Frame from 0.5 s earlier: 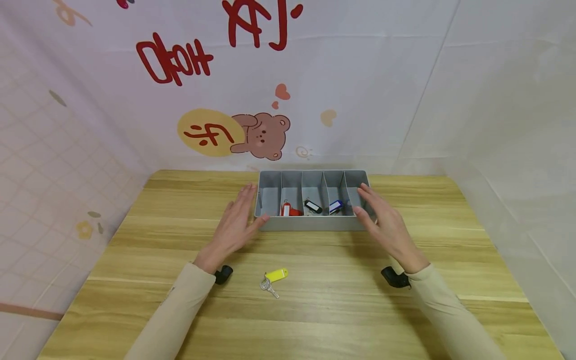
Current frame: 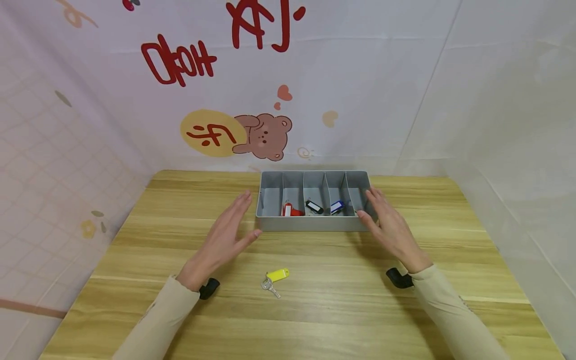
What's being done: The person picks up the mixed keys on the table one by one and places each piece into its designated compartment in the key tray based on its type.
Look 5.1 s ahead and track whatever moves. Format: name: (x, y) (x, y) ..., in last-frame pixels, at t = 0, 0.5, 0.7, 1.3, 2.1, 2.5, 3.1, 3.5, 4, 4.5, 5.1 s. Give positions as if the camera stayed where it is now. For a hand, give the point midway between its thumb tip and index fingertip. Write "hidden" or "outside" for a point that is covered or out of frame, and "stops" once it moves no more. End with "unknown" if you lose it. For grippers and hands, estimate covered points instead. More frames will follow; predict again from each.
key with yellow tag: (275, 280) (275, 280) (275, 280) (275, 280) (275, 280) (276, 280) (274, 276) (265, 266) (266, 256) (270, 226) (270, 204)
left hand: (256, 215) (264, 240) (269, 251) (271, 273) (270, 281) (269, 281) (267, 273) (268, 266) (270, 252) (272, 223) (271, 196)

